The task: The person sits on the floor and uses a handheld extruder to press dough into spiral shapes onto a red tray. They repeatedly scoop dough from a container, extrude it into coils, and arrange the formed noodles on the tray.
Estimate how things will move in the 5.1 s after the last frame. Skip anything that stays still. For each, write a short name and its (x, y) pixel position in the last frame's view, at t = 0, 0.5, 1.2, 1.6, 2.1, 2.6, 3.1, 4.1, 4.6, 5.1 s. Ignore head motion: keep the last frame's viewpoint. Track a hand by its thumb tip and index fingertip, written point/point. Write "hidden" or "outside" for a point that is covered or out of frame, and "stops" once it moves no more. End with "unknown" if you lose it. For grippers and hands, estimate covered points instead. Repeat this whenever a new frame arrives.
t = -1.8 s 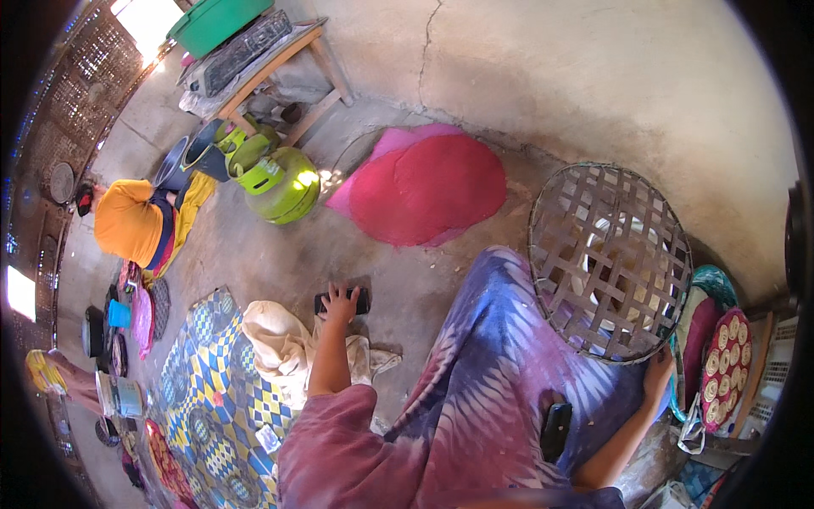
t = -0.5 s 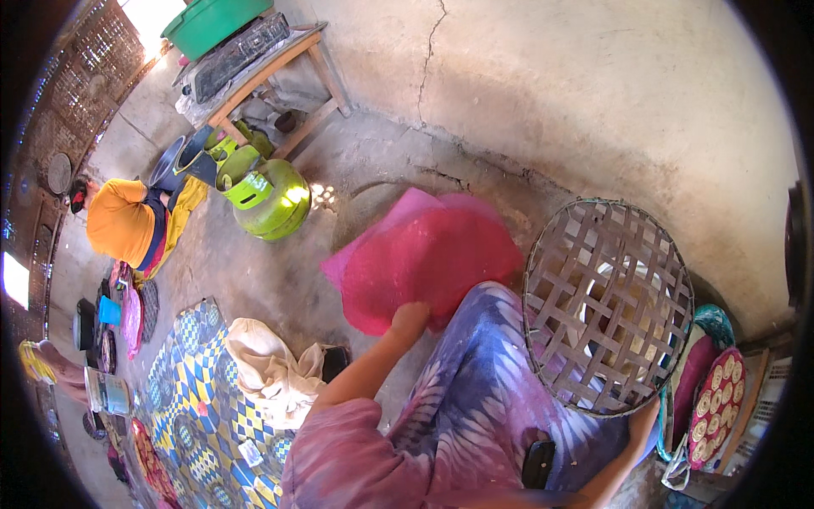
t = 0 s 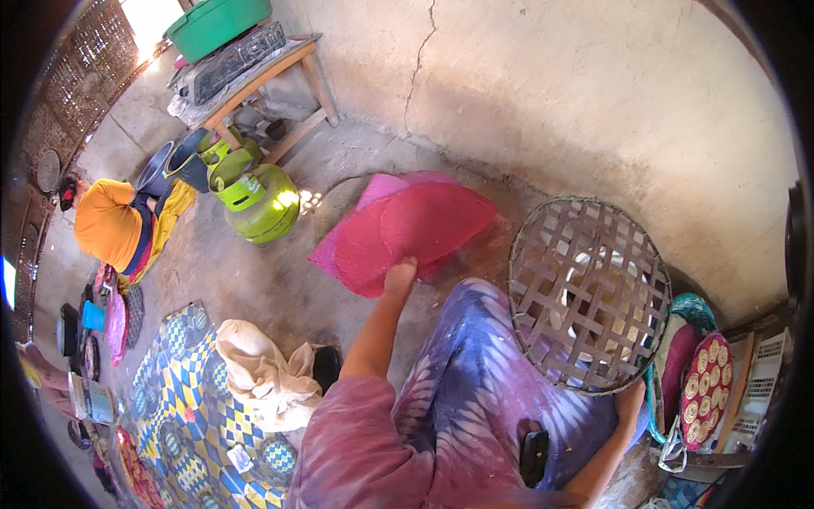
round red mesh mat: (435, 220) (433, 221) (444, 240) (432, 253) (521, 137) (600, 285) (593, 291) stops
round red mesh mat: (379, 246) (373, 231) (386, 256) (403, 279) (418, 288) stops
pink mesh mat: (371, 206) (390, 197) stops
wooden extruder plunger with handles: hidden hidden hidden hidden hidden (584, 503) (585, 494) (683, 502) (684, 496) (584, 473)
metal extruder body with brass barrel: hidden hidden hidden hidden hidden (583, 494) (571, 487) (686, 494) (672, 484) (534, 472)
left hand: (410, 270)/(410, 267) (403, 265)/(403, 261) (430, 286)/(421, 281) (421, 254)/(411, 245) (547, 177)/(560, 165) (587, 347)/(598, 347) (598, 310)/(625, 290) (606, 319)/(634, 278) (597, 310)/(612, 250) (529, 331)/(615, 340)
right hand: (628, 378)/(631, 374) (620, 387)/(631, 381) (618, 383)/(622, 381) (614, 378)/(617, 374) (613, 378)/(613, 377) (624, 379)/(624, 373) (563, 497)/(577, 496) (629, 492)/(661, 489) (624, 489)/(667, 470) (543, 503)/(525, 464)

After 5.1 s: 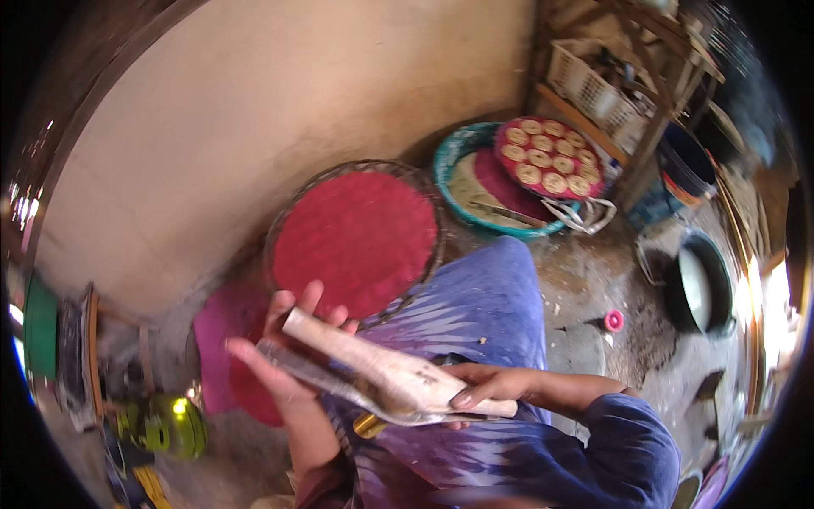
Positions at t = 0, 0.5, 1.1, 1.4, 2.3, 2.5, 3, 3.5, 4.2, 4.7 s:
wooden extruder plunger with handles: (397, 370) (325, 247) (317, 242) (326, 251) (349, 215) (356, 208) (350, 229) (356, 221) (381, 222) (392, 205)
metal extruder body with brass barrel: (379, 405) (329, 272) (325, 264) (335, 273) (346, 239) (351, 231) (350, 255) (364, 244) (388, 244) (393, 229)
left hand: (221, 350)/(284, 288) (230, 239)/(249, 229) (228, 238)/(246, 232) (236, 242)/(256, 242) (339, 241)/(364, 255) (344, 268)/(347, 260) (207, 225)/(252, 183) (259, 220)/(285, 221) (274, 209)/(300, 217) (377, 220)/(400, 232)
right hand: (454, 405)/(417, 394) (365, 219)/(399, 273) (359, 217)/(413, 254) (381, 227)/(433, 269) (401, 203)/(427, 248) (413, 195)/(429, 243) (427, 207)/(448, 261) (398, 205)/(446, 241) (423, 204)/(468, 239) (441, 200)/(466, 237)

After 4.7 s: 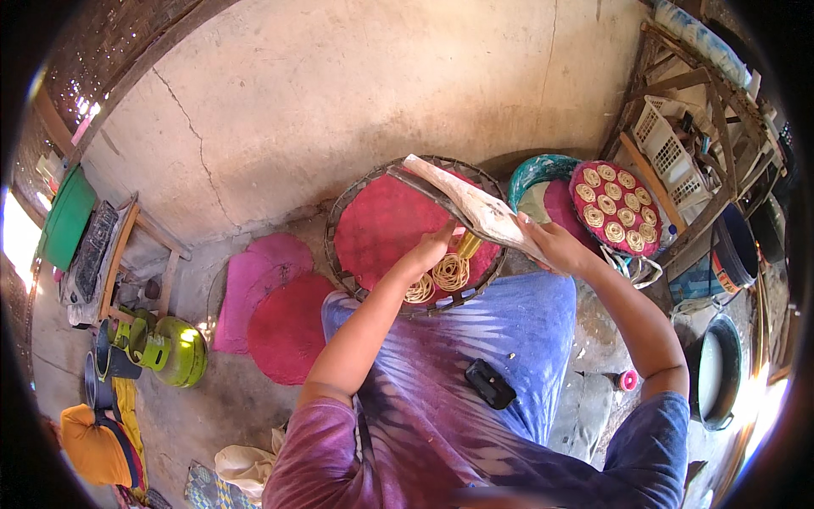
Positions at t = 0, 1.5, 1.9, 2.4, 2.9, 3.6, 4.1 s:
wooden extruder plunger with handles: (481, 207) (520, 312) (608, 236) (390, 178) (375, 189) (357, 165) (339, 197)
metal extruder body with brass barrel: (473, 229) (465, 293) (373, 257) (285, 154) (352, 184) (381, 193) (389, 219)
narrow dough spatula: hidden (589, 260) (575, 250) (567, 244) (562, 241) (536, 245) (566, 221)
left hand: (451, 217)/(466, 235) (493, 367)/(505, 345) (406, 272)/(405, 258) (327, 144)/(326, 132) (373, 184)/(363, 157) (407, 192)/(389, 178) (397, 226)/(384, 201)
right hand: (520, 216)/(529, 257) (453, 400)/(413, 397) (649, 149)/(659, 132) (541, 236)/(548, 238) (567, 244)/(566, 239) (554, 252)/(542, 244) (596, 234)/(597, 234)

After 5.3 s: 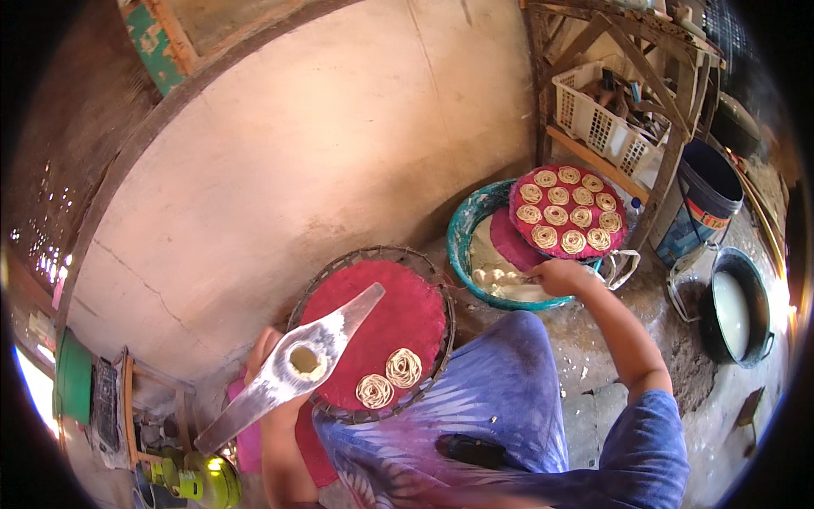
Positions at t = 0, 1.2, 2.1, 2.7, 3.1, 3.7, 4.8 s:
wooden extruder plunger with handles: (263, 352) (248, 390) (247, 405) (248, 407) (256, 416) (261, 417) (279, 430)
metal extruder body with brass barrel: (305, 360) (294, 332) (284, 348) (284, 346) (285, 357) (291, 358) (316, 364)
narrow dough spatula: (506, 277) (354, 320) (330, 333) (334, 335) (347, 357) (346, 361) (313, 325)
left hand: (327, 360)/(299, 348) (305, 335)/(294, 321) (302, 341)/(281, 320) (300, 351)/(283, 335) (309, 356)/(293, 343) (305, 359)/(292, 349) (326, 360)/(314, 349)
right hand: (542, 283)/(528, 277) (426, 331)/(374, 314) (394, 341)/(346, 322) (405, 348)/(351, 329) (401, 375)/(358, 353) (403, 375)/(365, 354) (389, 397)/(358, 363)

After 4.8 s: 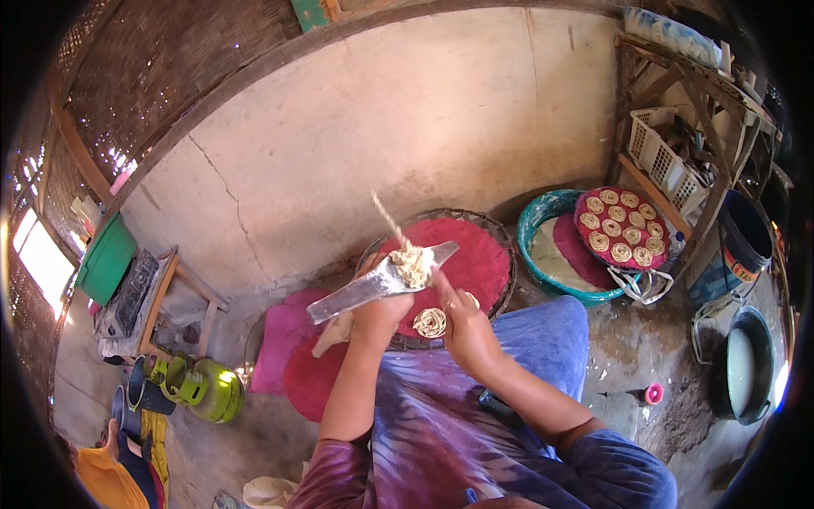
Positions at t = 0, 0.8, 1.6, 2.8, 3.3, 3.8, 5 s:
wooden extruder plunger with handles: (341, 327) (305, 330) (290, 364) (332, 342) (305, 360) (491, 316) (608, 287)
metal extruder body with brass barrel: (401, 274) (339, 273) (262, 353) (358, 347) (277, 333) (367, 311) (559, 297)
narrow dough spatula: (404, 244) (484, 346) (576, 269) hidden hidden hidden hidden
left hand: (410, 273)/(403, 260) (350, 269)/(339, 260) (280, 339)/(251, 325) (375, 335)/(361, 325) (303, 329)/(292, 310) (390, 312)/(376, 294) (488, 337)/(502, 336)
right hand: (455, 317)/(442, 276) (528, 357)/(511, 340) (596, 282)/(591, 274) (364, 327)/(359, 317) (451, 279)/(435, 255) (512, 299)/(467, 326) (589, 382)/(576, 365)

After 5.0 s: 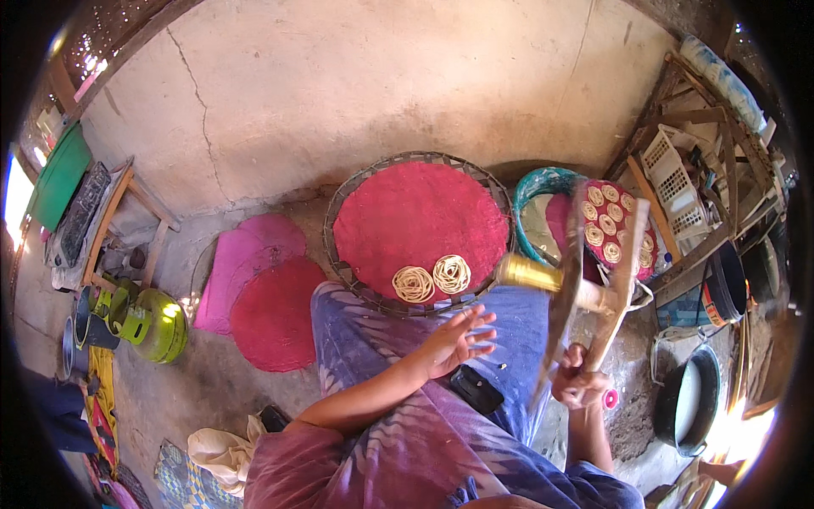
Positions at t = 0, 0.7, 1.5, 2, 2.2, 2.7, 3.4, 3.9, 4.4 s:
round red mesh mat: (421, 230) (436, 245) (434, 254) stops
round woven bamboo tray: (420, 234) (438, 248) (436, 257) stops
wooden extruder plunger with handles: (617, 295) (638, 284) (509, 351) (505, 219) (448, 219) (429, 223) (452, 226) (421, 219) (393, 226)
metal extruder body with brass barrel: (563, 290) (606, 273) (439, 371) (436, 272) (423, 263) (418, 266) (439, 258) (424, 253) (378, 260)
left hand: (475, 313)/(486, 312) (357, 287)/(364, 290) (347, 238)/(387, 258) (338, 101)/(419, 86) (332, 167)/(370, 146) (307, 185)/(332, 164) (337, 166)/(360, 159) (314, 189)/(321, 179) (257, 157)/(264, 154)
right hand: (576, 387)/(566, 367) (583, 374)/(588, 367) (567, 380)/(479, 396) (578, 261)/(474, 310) (497, 235)/(461, 280) (476, 241)/(466, 268) (505, 235)/(485, 270) (466, 228)/(427, 257) (455, 222)/(415, 263)

